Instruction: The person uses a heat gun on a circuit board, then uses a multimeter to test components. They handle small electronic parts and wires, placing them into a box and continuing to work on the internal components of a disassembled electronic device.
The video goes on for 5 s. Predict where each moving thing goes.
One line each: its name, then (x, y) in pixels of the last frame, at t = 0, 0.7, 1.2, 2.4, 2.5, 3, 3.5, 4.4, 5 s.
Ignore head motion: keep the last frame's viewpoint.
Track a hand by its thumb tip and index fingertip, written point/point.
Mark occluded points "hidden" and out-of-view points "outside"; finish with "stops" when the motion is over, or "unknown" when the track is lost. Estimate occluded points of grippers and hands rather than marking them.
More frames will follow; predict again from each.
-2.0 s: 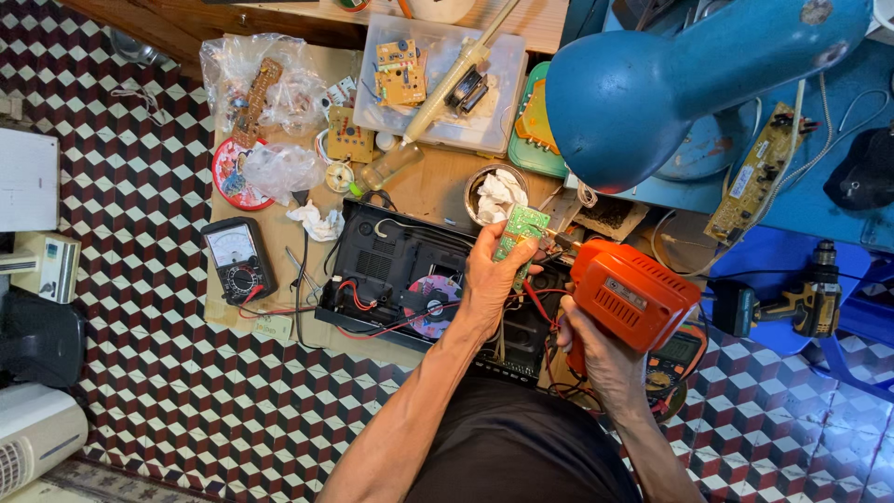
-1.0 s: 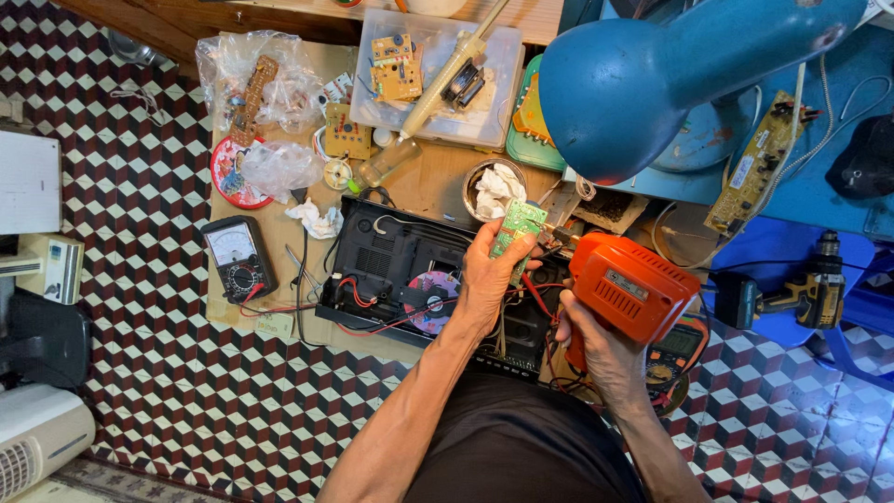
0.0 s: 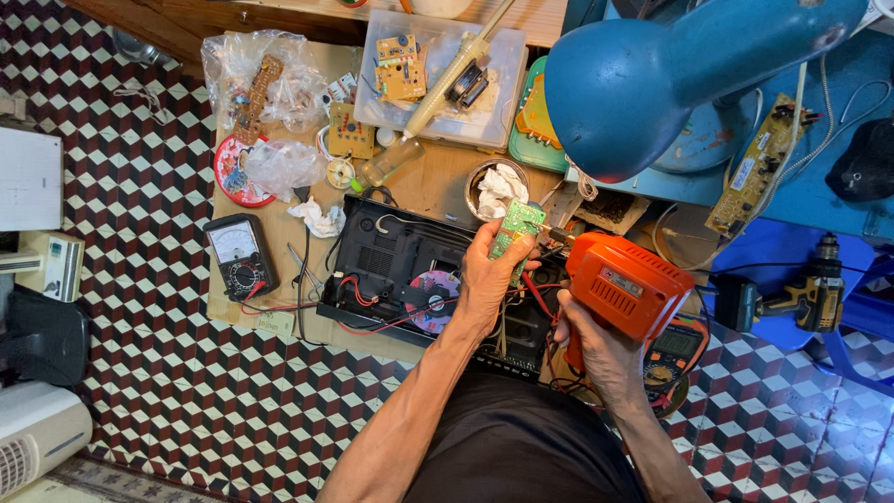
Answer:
orange soldering gun: (624, 286) (623, 285) (627, 285) (644, 292) (647, 292) (680, 300) (684, 302) (652, 294) (635, 289)
small green circuit board: (518, 235) (519, 235) (523, 238) (525, 240) (528, 242) (538, 243) (555, 249) (524, 237) (519, 245)
left hand: (528, 238)/(521, 222) (527, 238)/(528, 228) (529, 236)/(536, 228) (505, 218)/(534, 217) (508, 225)/(533, 218) (550, 261)/(526, 217) (551, 272)/(542, 230) (504, 220)/(528, 216) (513, 227)/(531, 226)
right hand: (567, 299)/(566, 288) (566, 299)/(565, 291) (571, 302)/(569, 296) (583, 306)/(584, 292) (584, 305)/(585, 291) (611, 301)/(614, 285) (614, 302)/(614, 286) (589, 305)/(587, 284) (578, 305)/(575, 290)

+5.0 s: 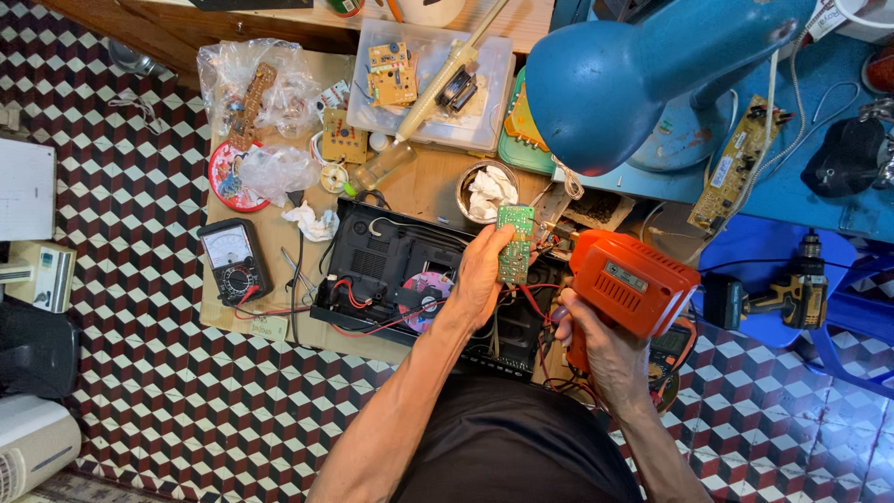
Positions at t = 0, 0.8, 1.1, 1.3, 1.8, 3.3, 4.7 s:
orange soldering gun: (629, 284) (627, 279) (623, 274) (619, 272) (619, 271) (645, 250) (630, 294)
small green circuit board: (514, 245) (532, 240) (533, 238) (532, 239) (534, 238) (535, 272) (538, 242)
left hand: (507, 226)/(525, 226) (519, 231)/(527, 221) (520, 231)/(528, 221) (520, 230)/(530, 222) (522, 231)/(525, 221) (519, 264)/(527, 259) (524, 236)/(530, 228)
right hand: (573, 301)/(570, 287) (572, 293)/(572, 281) (568, 289)/(568, 278) (565, 288)/(564, 278) (565, 287)/(564, 281) (605, 261)/(613, 262) (571, 309)/(572, 298)

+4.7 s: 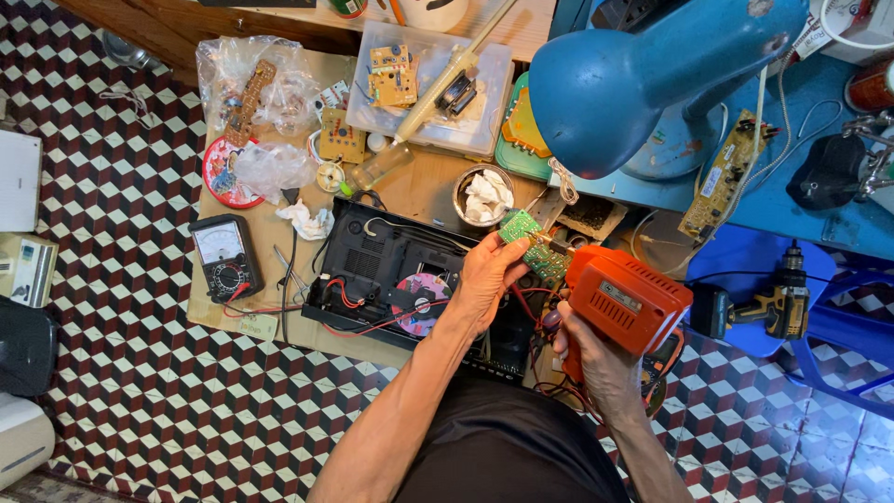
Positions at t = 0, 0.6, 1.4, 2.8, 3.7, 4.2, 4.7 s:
orange soldering gun: (624, 300) (618, 295) (618, 291) (638, 302) (651, 291) stops
small green circuit board: (535, 247) (533, 247) (534, 246) (538, 247) (570, 283) stops
left hand: (522, 241)/(528, 233) (521, 242)/(525, 231) (522, 242)/(528, 231) (523, 242)/(521, 232) (560, 297)/(561, 267) (563, 299)/(566, 272) (559, 297)/(562, 277)
right hand: (567, 314)/(568, 303) (563, 311)/(564, 297) (564, 308)/(562, 296) (577, 313)/(581, 299) (575, 298)/(585, 276) (582, 298)/(593, 286) (584, 303)/(587, 290)

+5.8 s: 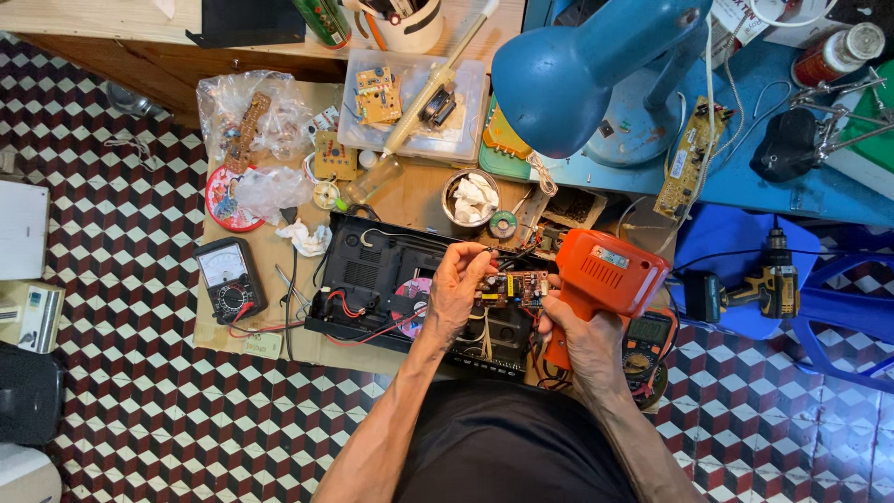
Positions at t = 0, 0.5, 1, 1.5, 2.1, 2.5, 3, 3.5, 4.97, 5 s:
orange soldering gun: (608, 275) (604, 284) (579, 335) (531, 340) (520, 319) (590, 326) (555, 319) (558, 244) (553, 234) (553, 234)
small green circuit board: (511, 289) (499, 292) (411, 320) (417, 284) (402, 292) (436, 297) (445, 303) (411, 316) (493, 278) (494, 278)
left hand: (485, 256)/(486, 250) (468, 272)/(469, 264) (381, 317)/(384, 312) (394, 268)/(394, 266) (370, 275)/(378, 268) (412, 281)/(415, 275) (419, 290)/(421, 283) (375, 312)/(380, 305) (438, 251)/(441, 248) (434, 248)/(438, 245)
right hand: (548, 300)/(552, 279) (553, 309)/(555, 296) (589, 368)/(619, 339) (540, 373)/(565, 350) (523, 348)/(553, 329) (611, 362)/(630, 339) (583, 343)/(590, 314) (549, 273)/(580, 262) (523, 275)/(510, 259) (525, 276)/(512, 262)

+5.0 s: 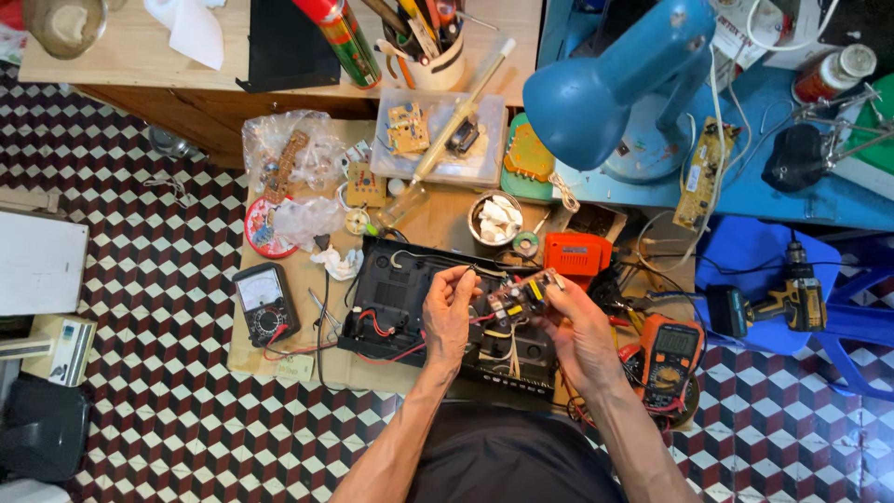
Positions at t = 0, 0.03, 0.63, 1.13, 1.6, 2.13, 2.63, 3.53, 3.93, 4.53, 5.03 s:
small green circuit board: (522, 299) (523, 298) (547, 240) (494, 211) (478, 216) (505, 211) stops
left hand: (469, 274)/(470, 272) (465, 271)/(467, 269) (429, 242)/(434, 245) (404, 283)/(406, 285) (382, 294)/(383, 294) (466, 296)/(466, 288) (497, 342)/(497, 334) (489, 394)/(486, 384) (513, 377)/(511, 369) (566, 372)/(561, 363) (564, 383)/(561, 373)
right hand: (555, 293)/(540, 279) (557, 294)/(542, 282) (573, 255)/(570, 246) (516, 214)/(515, 207) (505, 217)/(526, 200) (606, 402)/(597, 397) (665, 380)/(668, 382) (715, 286)/(715, 287) (675, 368)/(667, 379) (653, 360)/(645, 363) (664, 376)/(666, 380)

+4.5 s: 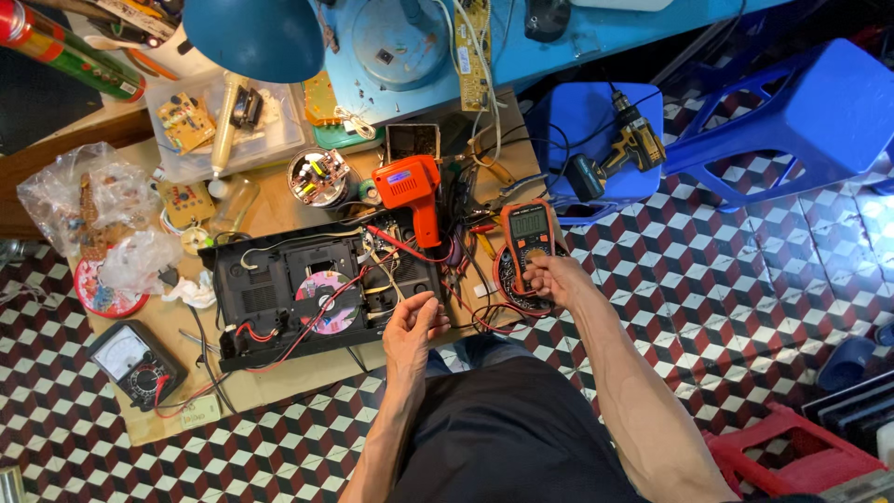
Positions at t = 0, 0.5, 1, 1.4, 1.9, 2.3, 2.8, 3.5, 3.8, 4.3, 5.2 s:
red and black multimeter test leads: (503, 316) (503, 316) (508, 315) (498, 325) (504, 318) (507, 310) (504, 312) (514, 337) (526, 340) (552, 346) (563, 337)
left hand: (430, 303)/(431, 297) (434, 313)/(436, 306) (429, 317)/(430, 307) (400, 326)/(408, 327) (376, 370)/(393, 376) (387, 388)/(402, 396) (392, 439)/(407, 447) (443, 429)/(452, 434) (517, 384)/(530, 389) (496, 340)/(509, 345) (484, 359)/(498, 353)
right hand: (534, 257)/(530, 263) (546, 266)/(551, 269) (559, 268)/(564, 268) (506, 338)/(511, 343) (534, 322)/(543, 321) (544, 311)/(540, 308) (549, 311)/(544, 311) (556, 321)/(564, 325) (570, 319)/(561, 323) (584, 316)/(574, 324) (607, 298)/(597, 307)

